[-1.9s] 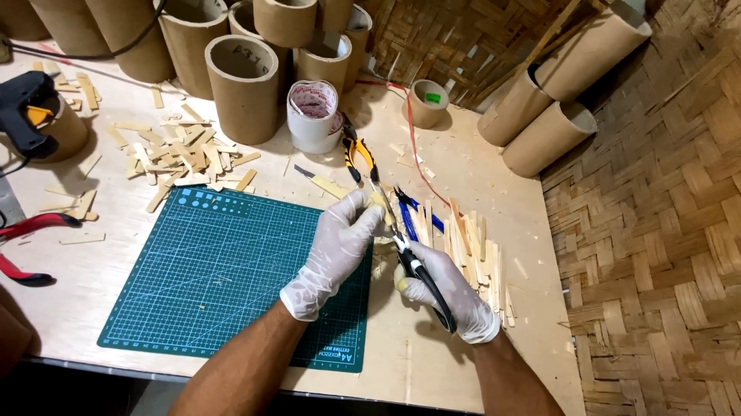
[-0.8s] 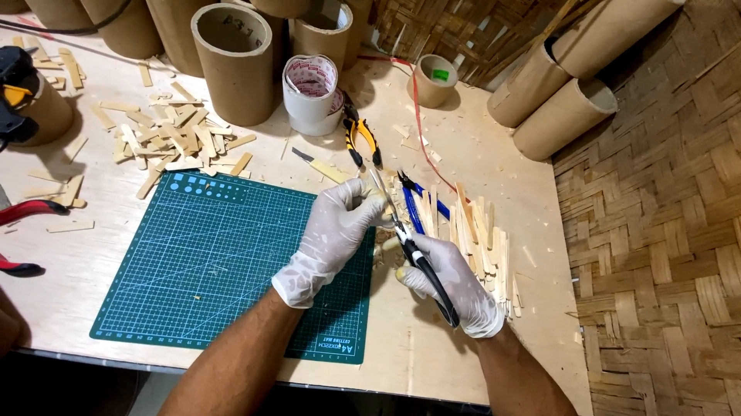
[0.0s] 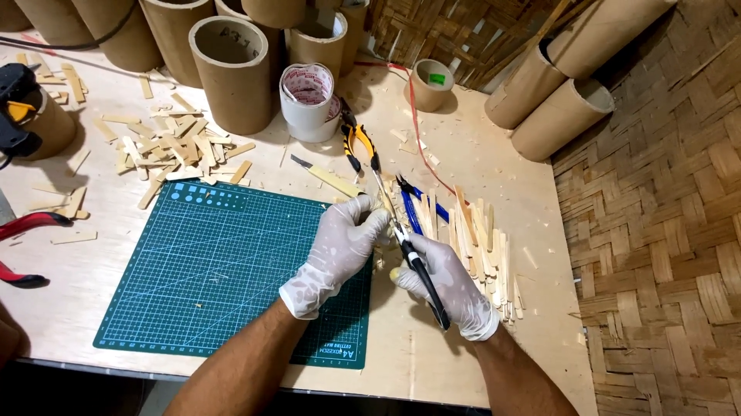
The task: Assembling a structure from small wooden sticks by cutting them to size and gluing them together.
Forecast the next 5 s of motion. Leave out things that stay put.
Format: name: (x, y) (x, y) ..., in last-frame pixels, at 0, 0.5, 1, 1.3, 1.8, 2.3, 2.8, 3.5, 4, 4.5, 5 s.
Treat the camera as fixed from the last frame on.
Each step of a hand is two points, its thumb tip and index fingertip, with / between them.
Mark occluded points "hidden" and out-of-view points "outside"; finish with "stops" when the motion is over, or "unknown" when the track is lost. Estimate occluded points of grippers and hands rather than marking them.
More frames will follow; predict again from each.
black and white scissors: (404, 240) (398, 243) (407, 239) (406, 238) (406, 240) (406, 240) (404, 239) (408, 246) (463, 216) (445, 218) (430, 216)
short wooden stick piece: (386, 202) (388, 195) (388, 197) (386, 198) (387, 198) (386, 198) (385, 201) (359, 171) (413, 217) (406, 224) (394, 207)
left hand: (395, 214)/(396, 225) (402, 203)/(405, 210) (395, 208)/(396, 218) (394, 208)/(394, 218) (395, 208)/(395, 219) (392, 210)/(394, 219) (392, 212)/(392, 222) (363, 183)/(364, 193) (414, 230)/(409, 231) (411, 227)/(406, 224) (391, 199)/(386, 200)
right hand: (387, 276)/(386, 257) (373, 273)/(391, 235) (390, 276)/(395, 267) (389, 271)/(396, 270) (391, 272)/(395, 268) (390, 270)/(397, 270) (389, 268)/(391, 266) (390, 295)/(388, 275) (413, 231)/(436, 205) (411, 239)/(433, 198) (402, 242)/(418, 208)

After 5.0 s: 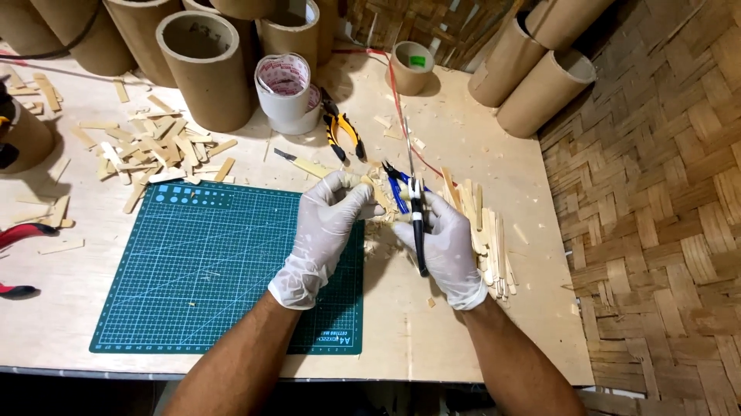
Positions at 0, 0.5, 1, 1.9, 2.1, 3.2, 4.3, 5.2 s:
black and white scissors: (416, 199) (388, 226) (390, 227) (391, 225) (391, 225) (390, 226) (388, 224) (386, 229)
short wooden stick piece: (379, 193) (351, 171) (350, 170) (359, 181) (359, 181) (357, 180) stops
left hand: (375, 184)/(370, 187) (348, 165)/(343, 169) (356, 169)/(352, 171) (360, 175)/(356, 180) (358, 173)/(356, 181) (357, 176)/(355, 182) (361, 176)/(363, 179) (352, 173)/(351, 174)
right hand: (389, 226)/(403, 192) (375, 258)/(379, 247) (370, 256)/(374, 240) (377, 258)/(376, 238) (379, 257)/(378, 238) (367, 252)/(373, 224) (370, 254)/(378, 225) (371, 270)/(373, 228)

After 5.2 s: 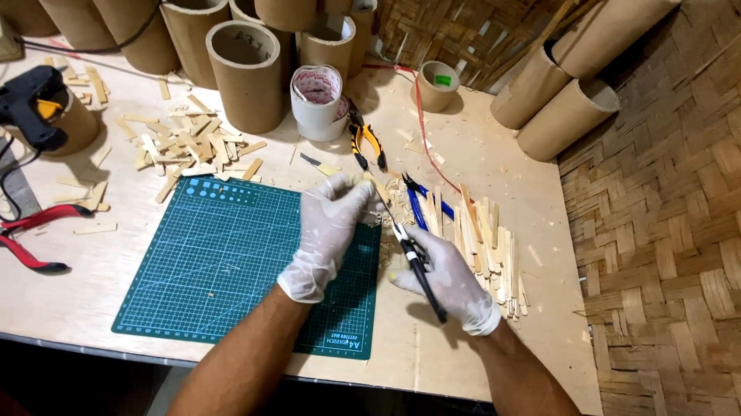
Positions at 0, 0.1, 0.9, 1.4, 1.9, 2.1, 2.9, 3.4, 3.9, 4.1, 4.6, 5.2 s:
black and white scissors: (404, 240) (411, 241) (450, 211) (448, 211) (466, 211) (463, 212) (461, 209) (449, 210) (409, 239) (407, 240) (403, 240) (409, 249)
short wooden stick piece: (377, 188) (369, 183) (390, 198) (414, 223) (422, 223) (420, 222) (421, 224) (404, 206) (386, 190) stops
left hand: (377, 183)/(376, 184) (363, 175)/(362, 177) (389, 198)/(384, 195) (413, 218)/(408, 216) (432, 232)/(428, 225) (430, 225)/(426, 227) (430, 225)/(428, 218) (405, 210)/(404, 214) (395, 193)/(385, 196) (390, 192)/(383, 196) (386, 184)/(377, 187) (386, 190)/(380, 175)
right hand: (387, 279)/(391, 239) (394, 280)/(389, 249) (416, 239)/(424, 214) (424, 234)/(422, 221) (429, 233)/(446, 206) (422, 238)/(439, 208) (427, 228)/(431, 205) (426, 233)/(426, 226) (398, 267)/(392, 253) (395, 264)/(389, 250) (391, 267)/(390, 269) (395, 272)/(396, 267)

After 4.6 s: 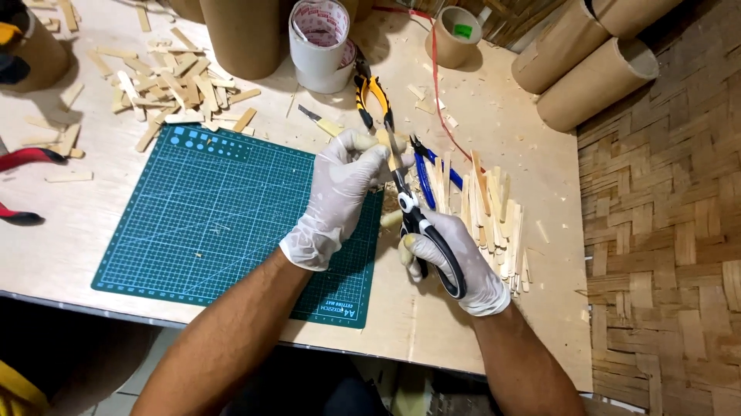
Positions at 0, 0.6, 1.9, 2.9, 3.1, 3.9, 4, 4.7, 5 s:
black and white scissors: (409, 207) (415, 217) (408, 213) (401, 221) (401, 221) (401, 217) (404, 222) (419, 204) (417, 205)
short wooden stick piece: (389, 148) (388, 149) (391, 153) (391, 170) (391, 169) (385, 165) (371, 158) (380, 145) (383, 143)
left hand: (394, 143)/(384, 146) (393, 150)/(387, 133) (384, 151)/(393, 136) (402, 180)/(403, 169) (403, 183)/(402, 173) (392, 176)/(396, 162) (375, 165)/(381, 146) (386, 152)/(377, 152) (384, 142)/(377, 149)
right hand: (394, 235)/(392, 237) (398, 241)/(399, 235) (386, 243)/(395, 233) (381, 246)/(386, 232) (377, 244)/(383, 229) (378, 256)/(384, 227) (387, 273)/(383, 232) (400, 234)/(401, 210) (399, 231)/(397, 220)

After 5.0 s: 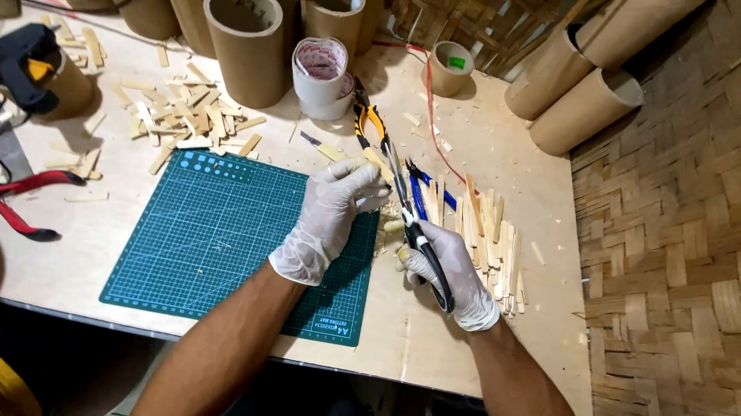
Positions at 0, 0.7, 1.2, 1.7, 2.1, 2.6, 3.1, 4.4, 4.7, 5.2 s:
black and white scissors: (411, 224) (413, 227) (415, 226) (408, 227) (406, 229) (401, 222) (471, 203) (479, 200) (480, 198) (480, 215)
short wooden stick piece: (379, 165) (383, 174) (385, 173) (384, 179) (388, 187) (376, 180) (402, 199) (422, 221) (427, 225) (431, 230)
left hand: (380, 165)/(373, 171) (397, 182)/(383, 182) (395, 183)/(386, 183) (390, 172)/(391, 184) (396, 184)/(397, 184) (388, 175)/(386, 178) (401, 197)/(399, 201) (422, 219)/(423, 220) (426, 232)/(426, 228) (428, 239)/(431, 230)
right hand: (393, 249)/(393, 239) (397, 262)/(399, 247) (396, 259)/(403, 228) (389, 257)/(406, 216) (379, 255)/(399, 217) (371, 252)/(396, 199) (422, 218)/(444, 189) (429, 232)/(436, 214) (438, 220)/(451, 192) (430, 235)/(455, 196)

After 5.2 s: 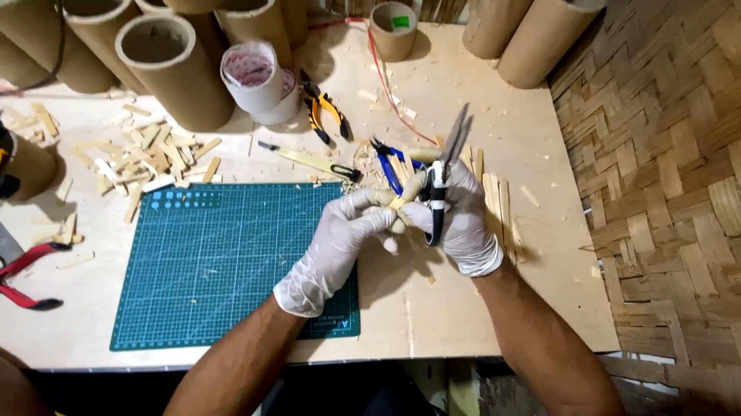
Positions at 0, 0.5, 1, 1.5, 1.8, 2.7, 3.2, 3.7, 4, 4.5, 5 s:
black and white scissors: (440, 177) (435, 188) (440, 187) (446, 192) (451, 178) (415, 173) (401, 177) (378, 207) (374, 209) (380, 207) (380, 207)
short wooden stick piece: (397, 205) (397, 208) (400, 212) (403, 226) (397, 214) (375, 197) (350, 167) (334, 162) (333, 162) (339, 166) (338, 169)
left hand: (398, 213)/(400, 204) (402, 220)/(403, 211) (402, 224)/(405, 215) (405, 238)/(408, 229) (400, 224)/(402, 217) (395, 208)/(387, 195) (352, 167)/(351, 176) (343, 163)/(339, 175) (340, 159)/(339, 172) (352, 162)/(349, 176) (359, 168)/(358, 178)
right hand: (395, 210)/(410, 164) (384, 219)/(394, 191) (400, 217)/(409, 171) (401, 234)/(404, 186) (400, 227)/(405, 171) (384, 206)/(394, 168) (384, 212)/(381, 203) (370, 250)/(365, 227) (365, 254)/(362, 234) (375, 255)/(366, 231) (361, 249)/(373, 206)

